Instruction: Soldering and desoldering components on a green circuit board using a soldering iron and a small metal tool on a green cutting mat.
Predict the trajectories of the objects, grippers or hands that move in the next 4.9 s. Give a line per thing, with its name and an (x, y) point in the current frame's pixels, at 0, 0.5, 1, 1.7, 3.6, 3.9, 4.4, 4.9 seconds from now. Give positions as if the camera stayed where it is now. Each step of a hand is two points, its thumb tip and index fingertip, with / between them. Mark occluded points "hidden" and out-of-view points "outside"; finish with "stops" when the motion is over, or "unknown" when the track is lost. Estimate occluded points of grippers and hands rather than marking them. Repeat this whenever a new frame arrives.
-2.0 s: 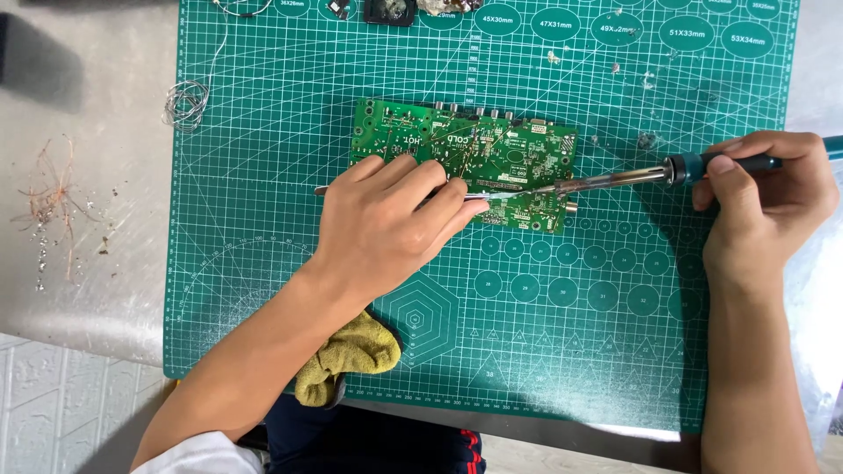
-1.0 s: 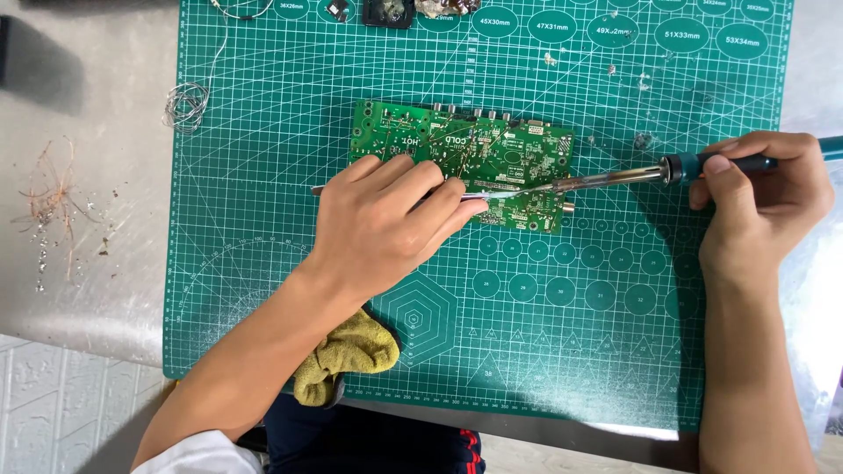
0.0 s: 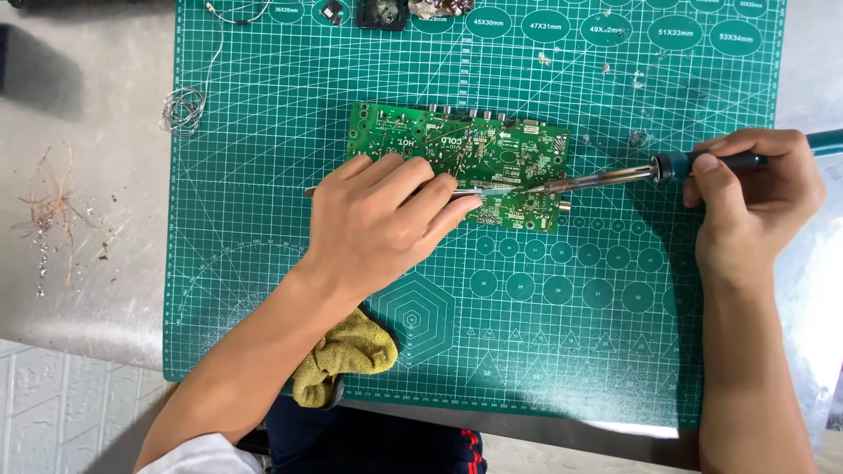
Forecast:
teal-handled soldering iron: (672, 167) (673, 167) (672, 167) (681, 162) (729, 129) (683, 152) (666, 159) (653, 158)
silver metal tweezers: (458, 192) (461, 195) (462, 197) (449, 189) (363, 250) (471, 188) (422, 176) (420, 176)
left hand: (482, 191)/(443, 197) (481, 196)/(446, 195) (479, 200)/(444, 199) (481, 191)/(436, 193) (552, 454)/(599, 373) (508, 190)/(456, 199) (475, 175)/(414, 180) (471, 176)/(419, 183)
right hand: (706, 151)/(720, 154) (707, 152)/(722, 156) (708, 151)/(722, 154) (715, 148)/(730, 152) (765, 122)/(756, 139) (715, 138)/(732, 140) (699, 139)/(714, 145) (682, 139)/(699, 145)

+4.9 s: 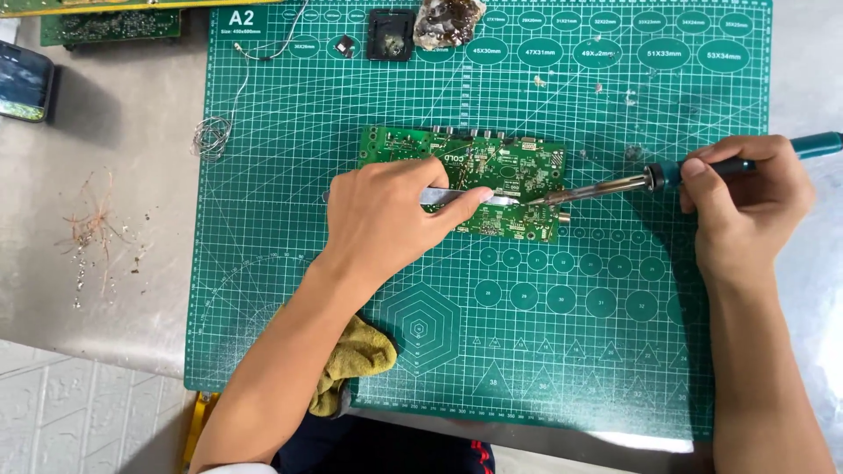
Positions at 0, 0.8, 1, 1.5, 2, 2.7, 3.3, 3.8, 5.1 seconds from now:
right hand: (692, 156)/(709, 161) (691, 154)/(706, 160) (690, 155)/(706, 160) (690, 154)/(705, 160) (691, 156)/(706, 161) (691, 154)/(706, 160) (690, 155)/(705, 160) (692, 155)/(707, 160) (723, 150)/(726, 148)

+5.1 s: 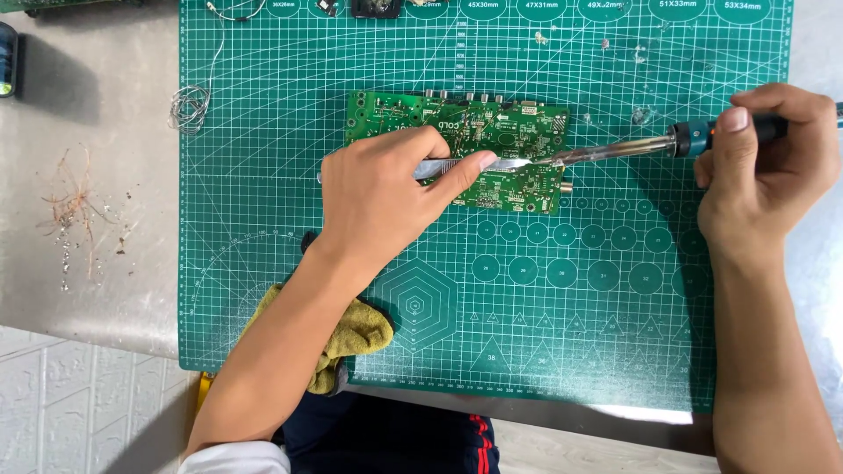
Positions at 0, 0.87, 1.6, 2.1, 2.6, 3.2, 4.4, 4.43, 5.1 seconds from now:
silver metal tweezers: (431, 169) (439, 176) (436, 174) (440, 174) (445, 180) (448, 182) (443, 177) (442, 176) (436, 174)
left hand: (488, 162)/(438, 176) (492, 169)/(442, 182) (491, 168)/(442, 180) (496, 167)/(441, 183) (506, 173)/(444, 190) (508, 177)/(448, 189) (502, 169)/(449, 185) (500, 169)/(448, 182) (494, 165)/(444, 177)
right hand: (740, 107)/(743, 105) (716, 109)/(732, 107) (715, 105)/(725, 108) (714, 105)/(724, 108) (712, 107)/(724, 112) (712, 107)/(721, 113) (717, 116)/(720, 112) (716, 117)/(719, 113) (714, 122)/(714, 116)

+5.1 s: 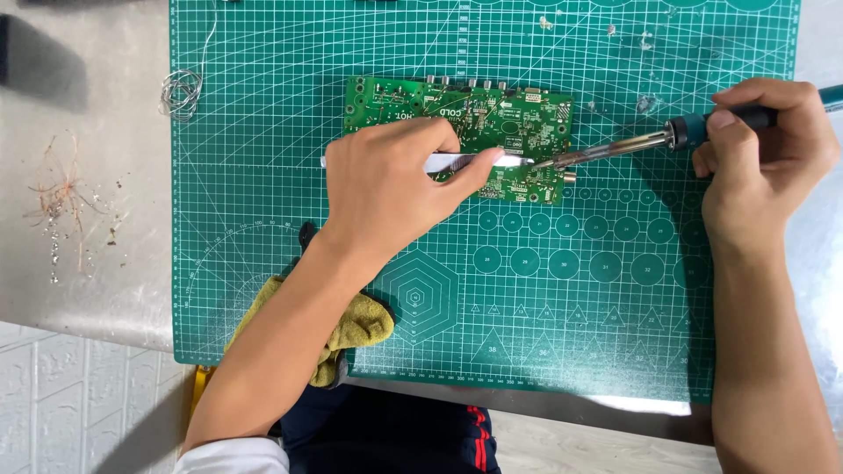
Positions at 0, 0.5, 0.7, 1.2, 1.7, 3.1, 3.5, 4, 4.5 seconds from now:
silver metal tweezers: (440, 162) (446, 165) (442, 163) (433, 158) (442, 159) (443, 162) (440, 162) (435, 157) (448, 139)
right hand: (723, 111)/(722, 104) (724, 110)/(723, 104) (721, 112)/(720, 106) (723, 113)/(719, 107) (722, 114)/(718, 108) (721, 113)/(717, 104) (722, 114)/(717, 105) (720, 113)/(716, 104) (721, 98)/(732, 73)

